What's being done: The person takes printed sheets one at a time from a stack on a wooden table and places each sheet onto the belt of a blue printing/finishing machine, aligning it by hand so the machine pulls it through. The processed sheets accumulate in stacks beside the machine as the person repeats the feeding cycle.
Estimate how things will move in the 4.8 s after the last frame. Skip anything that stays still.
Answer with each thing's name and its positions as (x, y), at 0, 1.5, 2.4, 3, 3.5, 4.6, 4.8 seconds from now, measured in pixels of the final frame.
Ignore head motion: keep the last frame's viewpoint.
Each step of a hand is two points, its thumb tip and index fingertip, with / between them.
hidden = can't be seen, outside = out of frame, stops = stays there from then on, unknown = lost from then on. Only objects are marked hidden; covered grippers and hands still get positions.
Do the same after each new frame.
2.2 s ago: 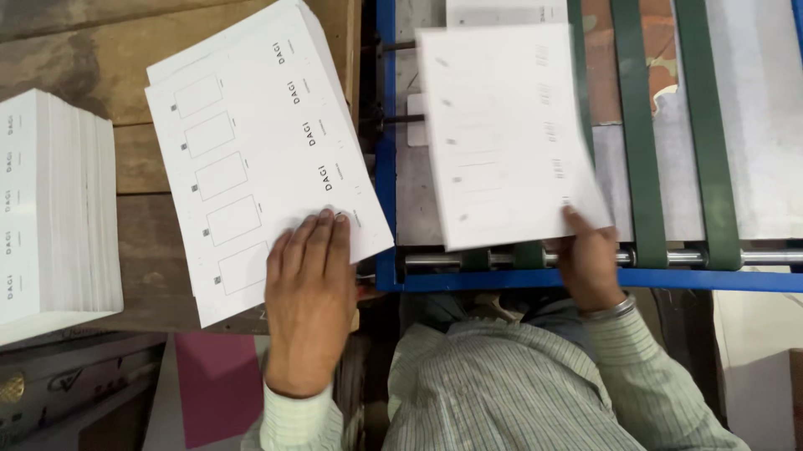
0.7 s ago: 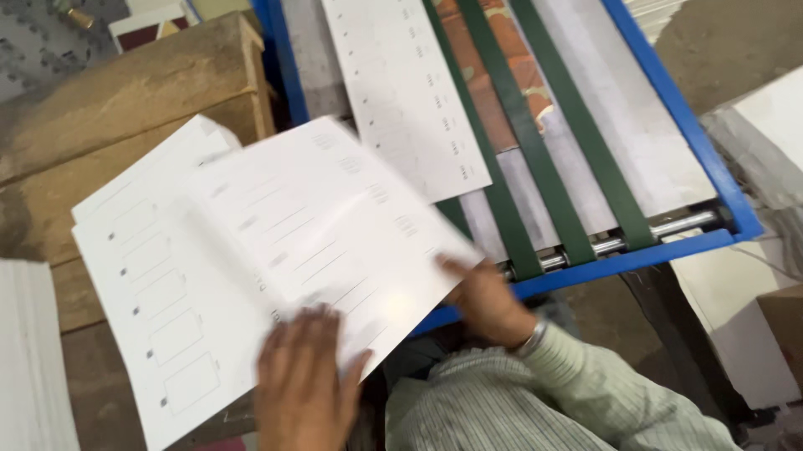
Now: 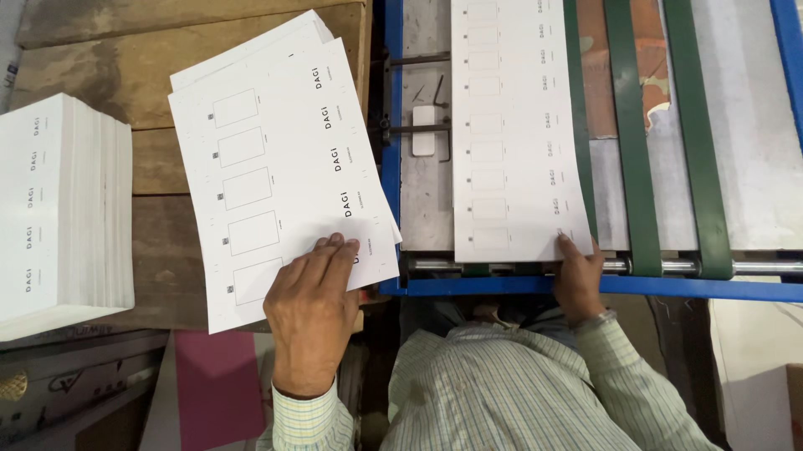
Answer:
white printed DAGI sheet: (517, 178) (517, 77) hidden hidden hidden hidden hidden
white printed DAGI sheet: (284, 183) (521, 201) (489, 100) (489, 100) (489, 100) hidden hidden
white printed DAGI sheet: hidden (296, 209) (283, 259) (514, 213) (494, 98) stops
white printed DAGI sheet: hidden hidden (202, 242) (285, 208) (294, 216) (520, 204) (514, 188)
left hand: (336, 277)/(346, 244) (359, 288)/(359, 256) (388, 302)/(388, 265) (355, 284)/(347, 263) (354, 295)/(354, 272) (346, 291)/(349, 271) (359, 308)/(353, 272)
right hand: (561, 227)/(558, 219) (558, 248)/(555, 239) (486, 298)/(453, 273) (566, 242)/(571, 235) (533, 229)/(518, 225) (561, 256)/(563, 248) (552, 233)/(553, 227)

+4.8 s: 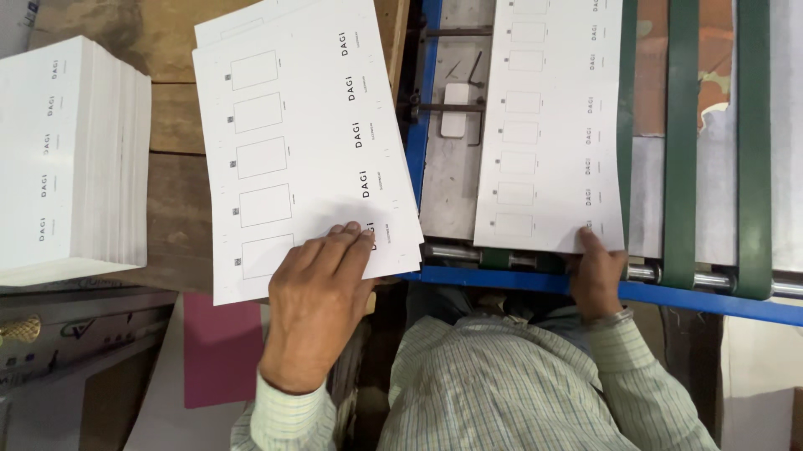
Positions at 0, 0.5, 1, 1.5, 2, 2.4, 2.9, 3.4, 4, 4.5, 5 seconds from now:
white printed DAGI sheet: (550, 163) (538, 14) (538, 14) (538, 14) hidden hidden hidden hidden hidden hidden hidden
white printed DAGI sheet: (305, 148) (296, 171) (555, 147) (542, 162) (532, 49) (532, 49) (532, 49) (532, 49) hidden hidden hidden
white printed DAGI sheet: hidden (206, 177) (206, 177) (299, 150) (223, 176) (368, 189) (525, 191) (533, 42) stops
white printed DAGI sheet: hidden hidden hidden hidden (384, 234) (384, 234) (293, 158) (298, 153) (519, 133) (549, 187) (546, 143)
left hand: (371, 276)/(367, 237) (414, 269)/(420, 240) (361, 265)/(358, 232) (371, 258)/(364, 234) (346, 246)/(339, 218) (462, 281)/(435, 231) (354, 257)/(358, 237) (339, 262)/(342, 228) (394, 263)/(372, 219) (357, 259)/(365, 233) (343, 249)/(349, 228)
right hand: (585, 216)/(587, 211) (534, 249)/(500, 234) (605, 212)/(613, 188) (583, 222)/(584, 215) (534, 232)/(511, 230) (547, 215)/(538, 184) (588, 249)/(589, 235) (566, 227)/(549, 225) (583, 213)/(578, 202) (589, 252)/(591, 239) (551, 245)/(528, 237)

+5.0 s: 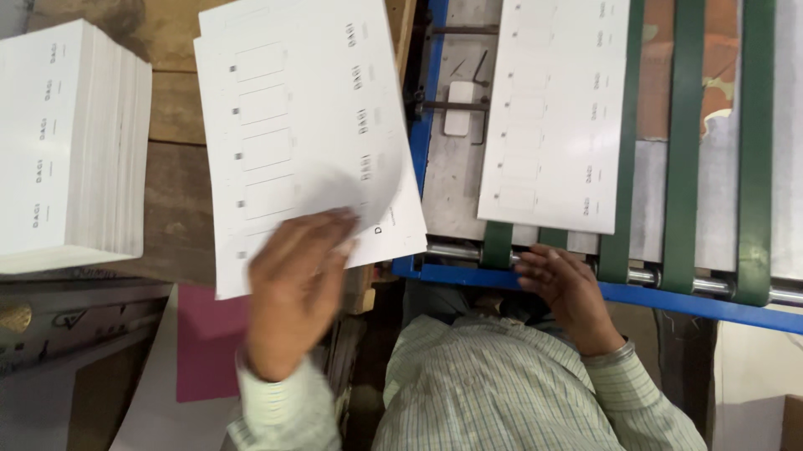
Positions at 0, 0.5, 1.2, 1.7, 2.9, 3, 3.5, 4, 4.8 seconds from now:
white printed DAGI sheet: (301, 144) (511, 138) (551, 174) (569, 25) (569, 25) (569, 25) hidden hidden hidden
white printed DAGI sheet: (399, 232) (399, 232) (307, 142) (401, 155) (560, 149) (560, 126) stops
white printed DAGI sheet: hidden hidden hidden (257, 146) (314, 136) (307, 133) (432, 166) (568, 196) (615, 34)
white printed DAGI sheet: hidden hidden hidden hidden hidden (411, 210) (411, 210) (307, 141) (324, 151)
left hand: (348, 243)/(355, 221) (422, 270)/(396, 225) (372, 254)/(374, 222) (471, 288)/(473, 244) (369, 257)/(374, 218) (340, 250)/(349, 208) (484, 301)/(465, 244) (368, 250)/(375, 215) (372, 246)/(389, 202)
right hand: (555, 247)/(532, 238) (580, 224)/(581, 202) (585, 238)/(587, 228) (539, 295)/(501, 256) (592, 227)/(576, 228) (577, 240)/(557, 238) (539, 245)/(523, 223) (604, 259)/(607, 250) (532, 266)/(506, 249)

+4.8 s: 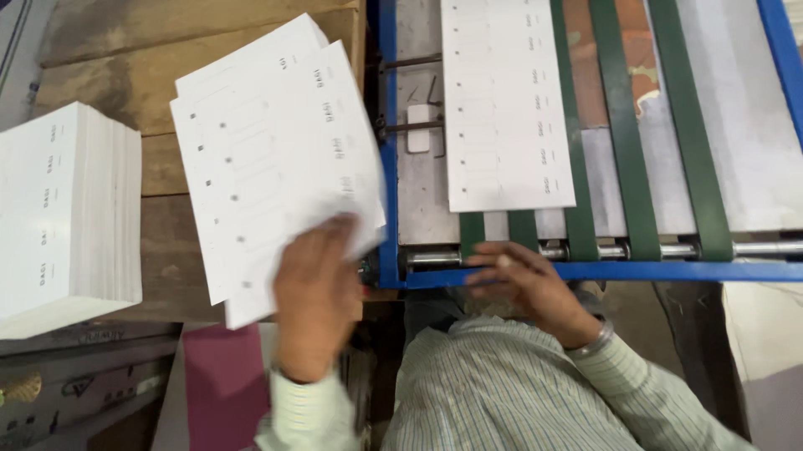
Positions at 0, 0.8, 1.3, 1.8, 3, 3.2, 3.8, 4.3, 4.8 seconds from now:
white printed DAGI sheet: (286, 182) (529, 193) (513, 159) (503, 57) (503, 57) (503, 57) hidden hidden hidden
white printed DAGI sheet: hidden (272, 164) (278, 172) (272, 159) (527, 192) (532, 188) (560, 158) (534, 161) (560, 174)
white printed DAGI sheet: hidden hidden hidden hidden hidden hidden (499, 32) outside outside
left hand: (346, 261)/(353, 218) (332, 242)/(332, 220) (332, 258)/(334, 231) (293, 250)/(294, 235) (531, 280)/(529, 282) (544, 272)/(521, 273) (558, 298)/(557, 273) (548, 285)/(543, 265) (558, 249)/(556, 227)
right hand: (502, 261)/(478, 250) (576, 249)/(575, 237) (556, 207)/(545, 209) (514, 239)/(500, 230) (590, 246)/(569, 235) (601, 261)/(566, 244) (536, 129)/(537, 124) (521, 62)/(506, 71) (729, 213)/(670, 211)

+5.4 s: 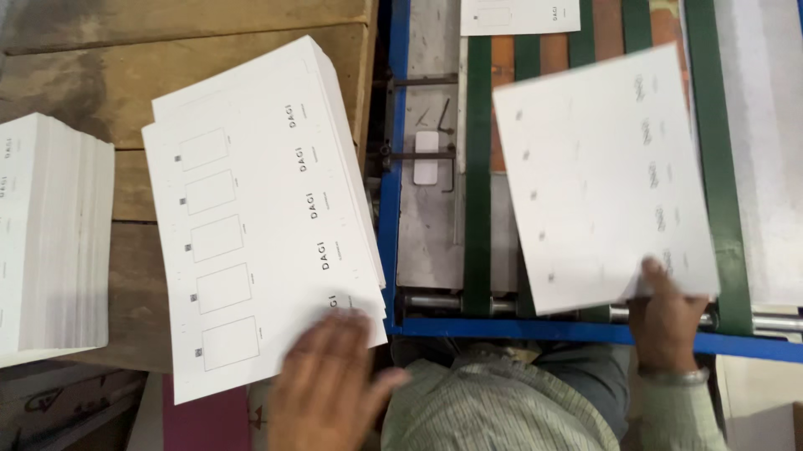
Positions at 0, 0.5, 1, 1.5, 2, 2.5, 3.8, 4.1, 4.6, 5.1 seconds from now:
white printed DAGI sheet: (602, 182) (525, 59) (518, 13) outside outside hidden hidden hidden hidden hidden
white printed DAGI sheet: (261, 232) (261, 232) (262, 239) (302, 205) (535, 63) (515, 24) (515, 24) hidden hidden hidden
white printed DAGI sheet: hidden hidden hidden (178, 234) (178, 234) (257, 225) (493, 5) stops
white printed DAGI sheet: hidden hidden hidden hidden hidden (372, 306) (259, 228) (360, 194) (530, 122) (516, 75)
white printed DAGI sheet: hidden hidden hidden hidden hidden hidden hidden (217, 231) (260, 225) (267, 214)
left hand: (408, 374)/(364, 325) (346, 359)/(339, 335) (339, 374)/(332, 331) (405, 330)/(380, 279) (336, 349)/(312, 324) (300, 353)/(298, 326) (296, 350)/(298, 321) (459, 324)/(431, 281) (352, 337)/(337, 320) (337, 324)/(332, 296)
right hand: (648, 271)/(668, 245) (556, 91)/(568, 78) (539, 60)/(535, 57) (475, 334)/(438, 302) (574, 104)/(574, 100) (538, 131)/(517, 141) (538, 122)/(514, 135) (471, 268)/(456, 241) (573, 167)/(590, 166) (505, 225)/(474, 227)

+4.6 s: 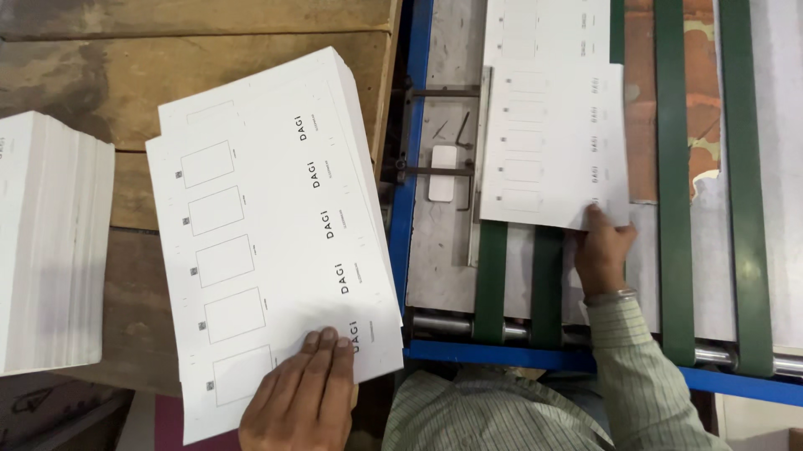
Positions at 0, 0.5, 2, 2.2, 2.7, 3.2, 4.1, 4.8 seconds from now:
white printed DAGI sheet: (555, 144) (553, 102) hidden hidden hidden hidden hidden hidden
white printed DAGI sheet: (270, 253) (280, 250) (576, 142) (576, 142) (576, 142) (576, 142) hidden hidden
white printed DAGI sheet: hidden hidden (271, 273) (336, 307) (589, 192) (574, 166) (574, 166) hidden
white printed DAGI sheet: hidden hidden (395, 364) (395, 364) (269, 267) (271, 286) (573, 228) (614, 245)
white printed DAGI sheet: hidden hidden hidden hidden hidden (403, 328) (293, 251) (436, 275)
left hand: (360, 372)/(344, 351) (347, 364)/(343, 332) (333, 395)/(343, 378) (418, 427)/(422, 397) (361, 385)/(342, 360) (338, 380)/(340, 351) (358, 358)/(358, 336) outside/(527, 408)
right hand: (597, 194)/(614, 193) (528, 261)/(493, 257) (569, 285)/(546, 277) (580, 387)/(526, 338) (628, 252)/(641, 242) (570, 269)/(544, 265) (614, 291)/(615, 283) outside/(523, 371)

